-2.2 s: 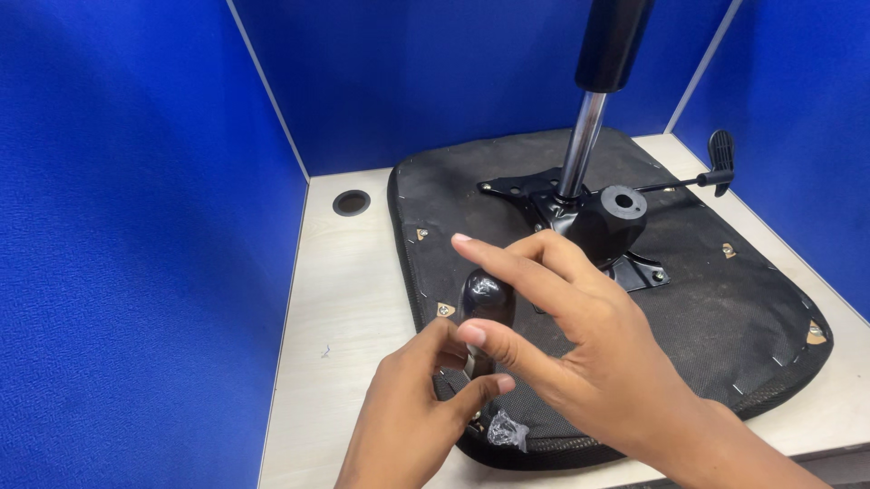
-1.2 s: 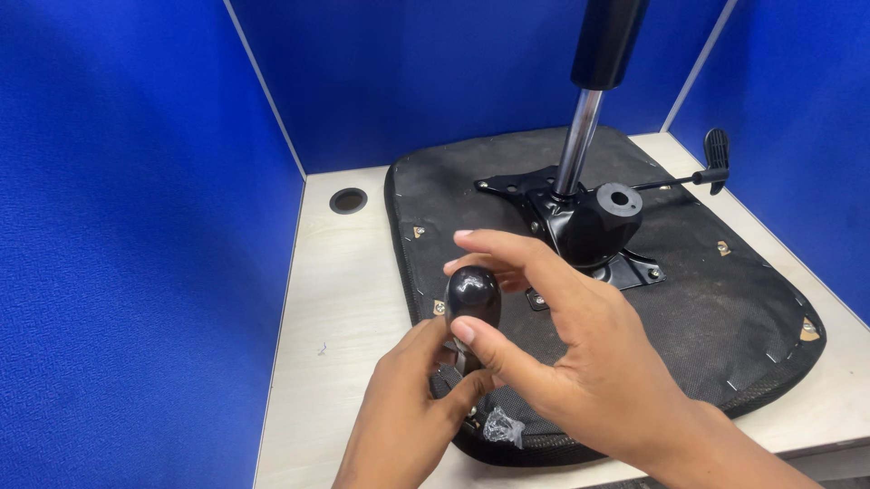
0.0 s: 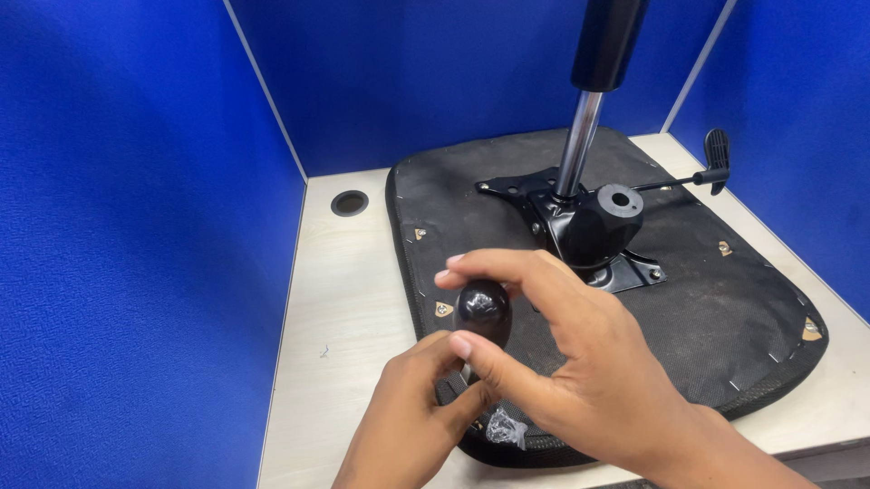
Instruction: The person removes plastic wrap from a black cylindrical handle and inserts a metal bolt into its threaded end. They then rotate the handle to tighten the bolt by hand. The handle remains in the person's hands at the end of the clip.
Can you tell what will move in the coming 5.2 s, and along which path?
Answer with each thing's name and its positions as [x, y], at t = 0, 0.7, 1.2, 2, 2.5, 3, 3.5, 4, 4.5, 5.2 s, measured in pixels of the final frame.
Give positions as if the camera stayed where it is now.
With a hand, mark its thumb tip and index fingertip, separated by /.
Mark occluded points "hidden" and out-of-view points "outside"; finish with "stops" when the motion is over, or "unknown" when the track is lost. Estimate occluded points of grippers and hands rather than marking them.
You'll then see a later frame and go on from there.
black-handled screwdriver: [481, 326] [495, 325] [494, 327] [493, 323] [482, 328] [485, 335] [489, 333] [499, 327] [499, 335] [485, 327]
left hand: [498, 390]/[487, 350] [502, 389]/[475, 346] [501, 382]/[486, 361] [496, 394]/[479, 364] [492, 391]/[475, 353] [498, 400]/[490, 362] [486, 393]/[470, 359] [499, 393]/[484, 358] [489, 397]/[477, 346] [484, 382]/[483, 349]
right hand: [467, 347]/[459, 268] [493, 341]/[470, 268] [494, 318]/[470, 254] [479, 331]/[488, 265] [479, 352]/[460, 272] [462, 367]/[444, 275] [480, 367]/[461, 272] [483, 354]/[470, 254] [475, 353]/[449, 274] [497, 347]/[468, 267]

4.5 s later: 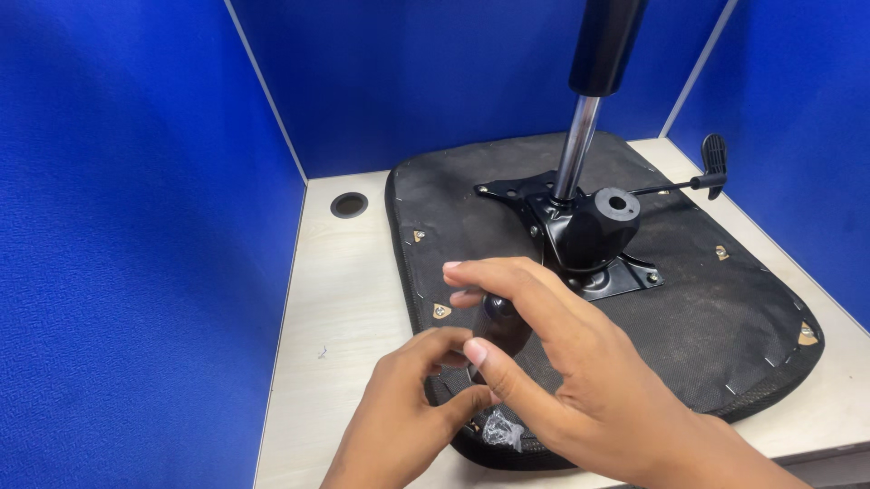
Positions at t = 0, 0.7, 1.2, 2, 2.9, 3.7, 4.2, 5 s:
black-handled screwdriver: [498, 336] [484, 327] [466, 337] [463, 338] [481, 333] [477, 325] [492, 325] [483, 333]
left hand: [488, 398]/[476, 347] [483, 382]/[482, 350] [492, 399]/[478, 359] [492, 388]/[492, 317] [480, 381]/[485, 344] [510, 388]/[487, 347] [496, 383]/[477, 355] [488, 383]/[488, 347]
right hand: [474, 352]/[449, 274] [496, 346]/[468, 268] [469, 360]/[454, 277] [477, 354]/[442, 282] [509, 335]/[470, 285] [469, 335]/[442, 293] [471, 343]/[456, 262] [512, 334]/[467, 278]

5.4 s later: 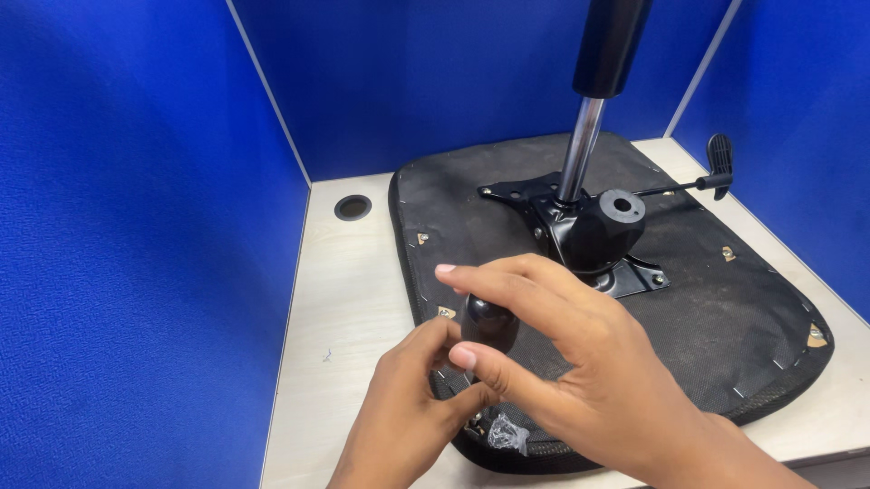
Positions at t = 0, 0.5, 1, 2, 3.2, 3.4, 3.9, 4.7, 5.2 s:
black-handled screwdriver: [487, 333] [494, 323] [481, 322] [484, 346] [546, 301] [545, 309] [586, 289] [611, 285] [596, 289]
metal bolt: [476, 420] [476, 420] [476, 420] [472, 419] [469, 414] [468, 407] [494, 354] [526, 344] [526, 344]
left hand: [508, 390]/[465, 357] [486, 379]/[481, 354] [507, 383]/[473, 339] [496, 444]/[483, 401] [493, 427]/[467, 415] [491, 413]/[465, 403] [498, 357]/[488, 348] [531, 342]/[520, 315] [514, 328]/[518, 314]
right hand: [466, 362]/[448, 280] [493, 331]/[475, 259] [472, 340]/[452, 261] [481, 376]/[444, 280] [550, 300]/[547, 221] [548, 307]/[544, 230] [596, 281]/[596, 208] [609, 284]/[607, 212] [587, 302]/[590, 244]

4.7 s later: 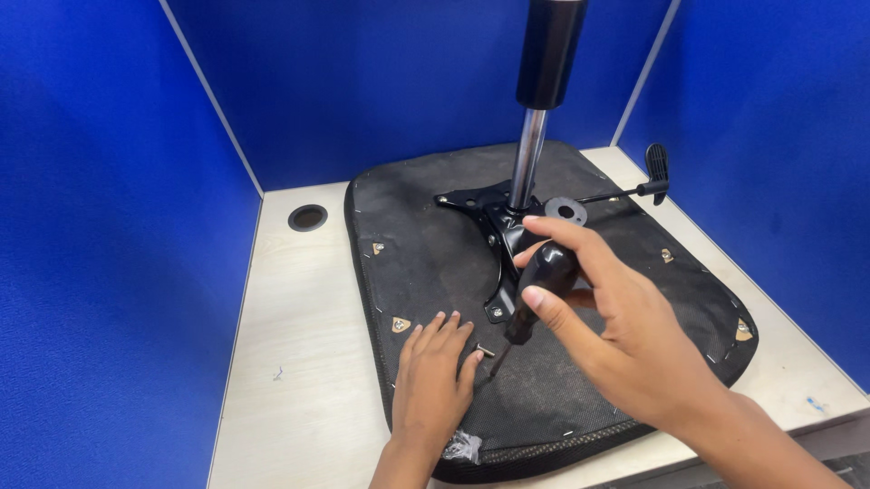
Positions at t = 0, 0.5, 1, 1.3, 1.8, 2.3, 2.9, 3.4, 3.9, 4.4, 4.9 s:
black-handled screwdriver: [536, 296] [523, 300] [485, 258] [436, 253] [405, 254] [414, 247] [399, 243] [388, 241] [377, 239] stops
left hand: [476, 351]/[466, 324] [459, 339]/[464, 324] [433, 326]/[421, 301] [433, 339]/[421, 310] [424, 347]/[411, 320] [416, 359]/[375, 319] [405, 343]/[386, 327] [403, 331]/[386, 327] [394, 331]/[385, 328] [391, 327]/[384, 323] [392, 323]/[385, 318]
right hand: [534, 295]/[531, 224] [515, 314]/[518, 256] [476, 263]/[489, 216] [425, 256]/[440, 208] [394, 258]/[406, 212] [413, 255]/[427, 201] [396, 253]/[408, 198] [383, 252]/[396, 195] [372, 255]/[384, 192] [367, 238]/[373, 199] [362, 242]/[385, 206]

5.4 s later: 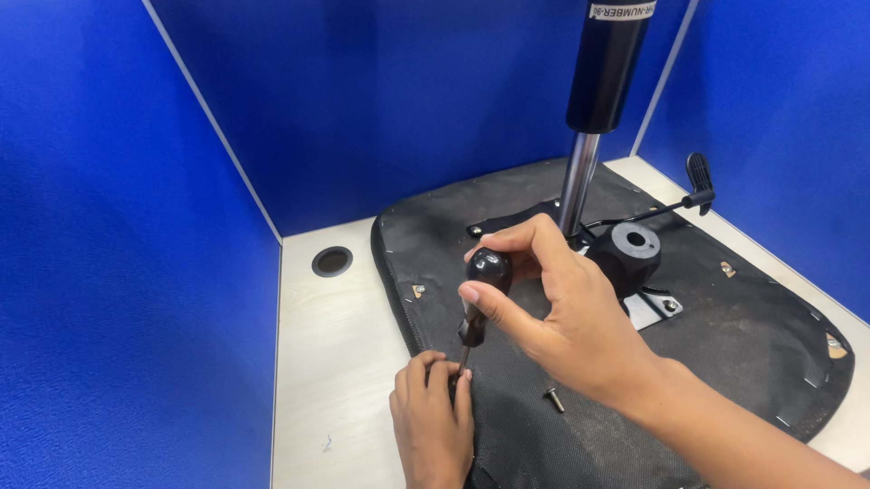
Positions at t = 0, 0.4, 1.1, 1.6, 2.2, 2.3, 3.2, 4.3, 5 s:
black-handled screwdriver: [480, 299] [478, 299] [472, 299] [473, 297] [469, 300] [468, 298] [454, 301] [456, 299] [443, 298]
right hand: [469, 295]/[488, 255] [467, 301]/[476, 254] [451, 302]/[464, 255] [456, 297]/[465, 249] [477, 296]/[469, 249] [474, 293]/[466, 248] [440, 311]/[454, 264] [429, 317]/[434, 262] [453, 312]/[426, 252]

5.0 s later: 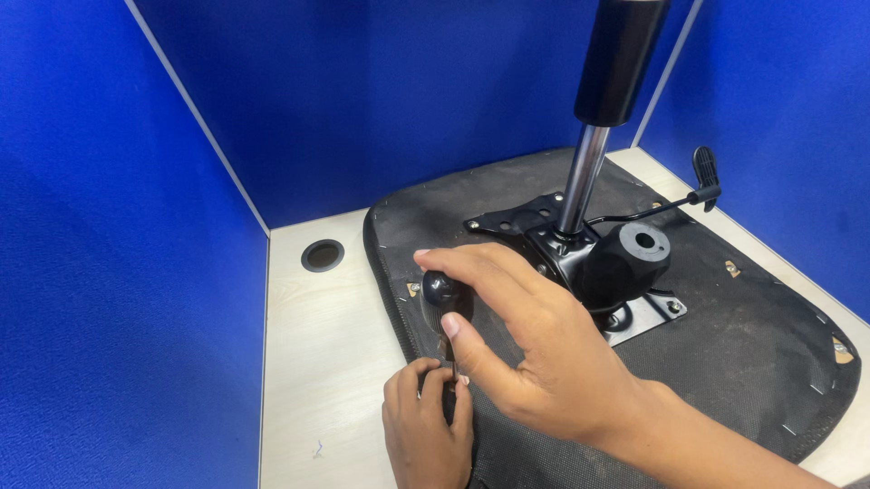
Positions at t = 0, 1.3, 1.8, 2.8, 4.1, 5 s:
black-handled screwdriver: [444, 310] [447, 317] [462, 328] [457, 305] [446, 309] [445, 310]
left hand: [463, 385]/[450, 375] [475, 369]/[436, 339] [470, 359]/[461, 346] [472, 336]/[450, 320] [472, 338]/[441, 311] [465, 341]/[432, 305]
right hand: [454, 325]/[427, 259] [428, 339]/[439, 268] [492, 339]/[427, 296] [510, 307]/[418, 274] [466, 319]/[415, 263] [458, 316]/[415, 267]

